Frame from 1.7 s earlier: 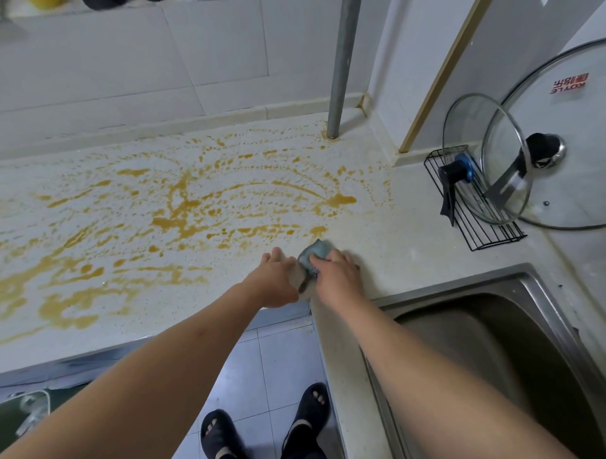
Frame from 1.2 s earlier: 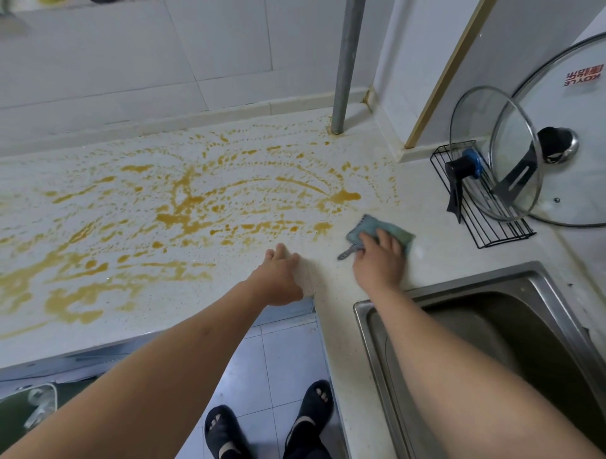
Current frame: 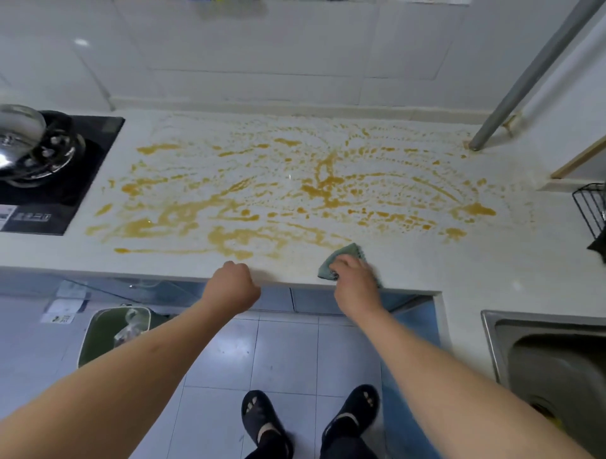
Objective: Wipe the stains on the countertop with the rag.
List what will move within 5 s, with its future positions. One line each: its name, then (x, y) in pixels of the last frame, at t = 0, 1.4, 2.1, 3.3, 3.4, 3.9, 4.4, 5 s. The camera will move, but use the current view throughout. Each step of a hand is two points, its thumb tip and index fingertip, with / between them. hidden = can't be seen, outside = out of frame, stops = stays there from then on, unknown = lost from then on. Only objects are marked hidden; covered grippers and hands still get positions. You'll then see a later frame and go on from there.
blue-green rag: (346, 262) (313, 238) (312, 241) (297, 251) (332, 246) (259, 251) (271, 234) (217, 253)
left hand: (249, 285)/(244, 284) (230, 272)/(206, 279) (230, 274)/(208, 272) (218, 275)/(213, 276) (216, 274)/(213, 276) (225, 276)/(215, 279) (180, 268)/(164, 270) (177, 272)/(183, 274)
right hand: (347, 282)/(333, 265) (295, 245)/(294, 218) (301, 254)/(311, 228) (302, 262)/(288, 242) (337, 258)/(329, 237) (258, 269)/(250, 242) (266, 249)/(269, 223) (228, 263)/(201, 253)

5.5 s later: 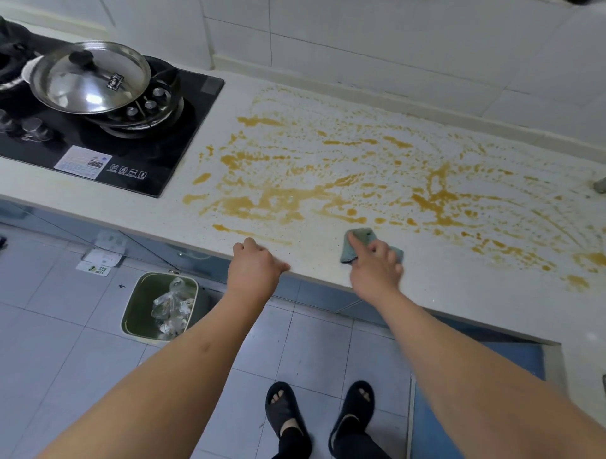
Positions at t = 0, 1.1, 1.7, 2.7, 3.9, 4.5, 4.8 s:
blue-green rag: (363, 245) (347, 251) (221, 219) (196, 223) (193, 233) (235, 235) (249, 239)
left hand: (273, 265)/(286, 261) (251, 262)/(244, 260) (181, 240)/(156, 241) (153, 241)/(159, 236) (145, 245)/(157, 237) (153, 248)/(150, 246) (176, 233)/(170, 226)
right hand: (358, 264)/(355, 232) (334, 266)/(347, 238) (207, 238)/(221, 206) (188, 247)/(187, 215) (191, 258)/(178, 226) (224, 260)/(229, 225) (247, 266)/(246, 231)

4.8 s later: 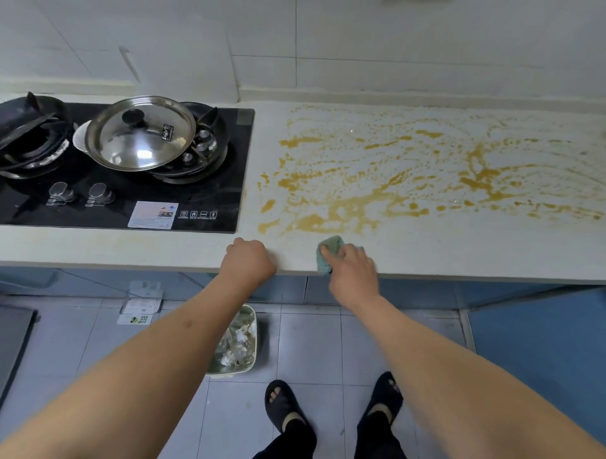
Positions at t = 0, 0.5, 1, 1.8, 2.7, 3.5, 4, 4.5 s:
blue-green rag: (330, 253) (400, 227) (327, 211) (308, 213) (281, 224) (276, 216) (324, 248) (317, 227)
left hand: (266, 263)/(255, 258) (290, 260)/(253, 258) (287, 263)/(248, 249) (285, 262)/(245, 243) (287, 262)/(251, 254) (249, 263)/(226, 272) (237, 262)/(231, 259) (253, 265)/(238, 268)
right hand: (335, 278)/(324, 246) (398, 243)/(401, 217) (330, 228)/(326, 202) (311, 231)/(306, 204) (286, 243)/(270, 217) (280, 230)/(271, 208) (333, 260)/(314, 244) (318, 243)/(317, 216)

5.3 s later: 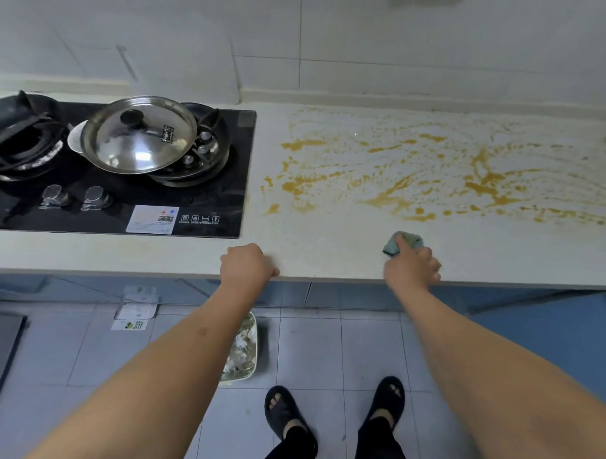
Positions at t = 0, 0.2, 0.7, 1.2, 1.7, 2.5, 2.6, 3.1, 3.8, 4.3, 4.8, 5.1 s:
blue-green rag: (402, 243) (316, 241) (418, 248) (454, 213) (374, 189) (441, 218) (429, 214) (419, 214) (358, 212) (431, 203) (363, 216) (336, 195)
left hand: (275, 269)/(255, 267) (273, 272)/(259, 267) (343, 245)/(333, 236) (369, 258)/(321, 224) (370, 260)/(324, 234) (372, 259)/(324, 230) (372, 259)/(322, 227) (372, 258)/(320, 219) (368, 257)/(319, 224) (367, 257)/(318, 221) (341, 242)/(310, 243) (262, 257)/(213, 229)
right hand: (397, 260)/(399, 235) (314, 262)/(307, 232) (423, 265)/(410, 239) (455, 221)/(462, 202) (378, 199)/(368, 180) (435, 215)/(441, 221) (431, 200)/(425, 201) (420, 213)/(416, 202) (363, 218)/(356, 205) (437, 207)/(432, 193) (369, 221)/(368, 218) (337, 205)/(338, 188)

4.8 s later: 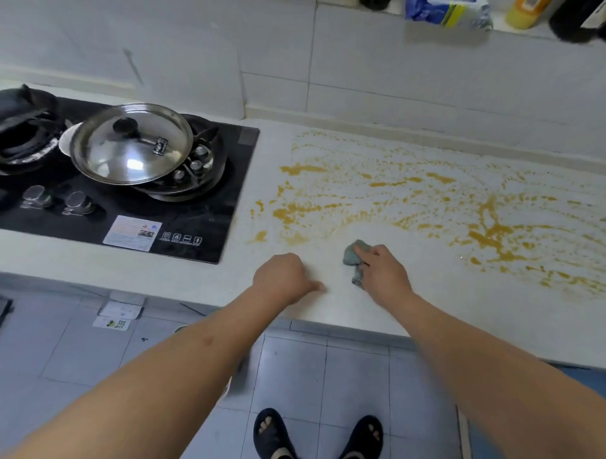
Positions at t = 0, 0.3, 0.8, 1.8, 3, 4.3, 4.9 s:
blue-green rag: (356, 257) (331, 230) (248, 230) (277, 227) (269, 238) (241, 243) (345, 238)
left hand: (326, 287)/(293, 282) (242, 289)/(195, 252) (244, 291)/(205, 273) (243, 288)/(206, 271) (237, 292)/(206, 268) (243, 293)/(210, 277) (313, 263)/(305, 258)
right hand: (361, 264)/(361, 260) (330, 241)/(334, 223) (259, 247)/(241, 229) (284, 245)/(275, 220) (286, 251)/(262, 231) (251, 263)/(241, 242) (341, 257)/(346, 235)

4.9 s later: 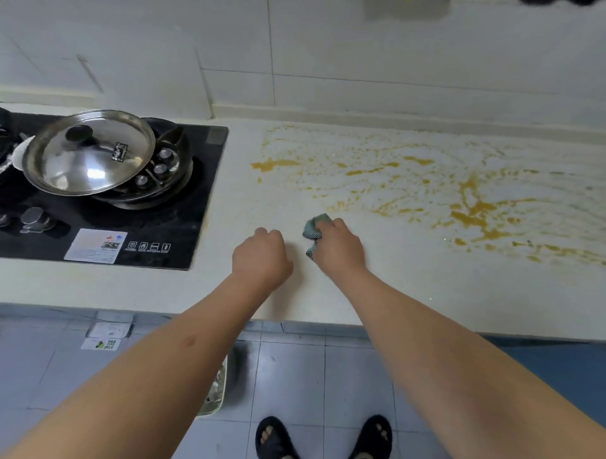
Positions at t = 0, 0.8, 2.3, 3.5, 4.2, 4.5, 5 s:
blue-green rag: (316, 230) (485, 273) (514, 238) (484, 254) (509, 236) (450, 239) (437, 234)
left hand: (281, 258)/(272, 255) (455, 292)/(405, 248) (467, 300)/(404, 245) (409, 276)/(348, 233) stops
right hand: (314, 250)/(317, 226) (489, 294)/(483, 272) (509, 254)/(520, 236) (467, 259)/(463, 253) (487, 248)/(494, 226) (446, 257)/(434, 231) (432, 258)/(419, 226)

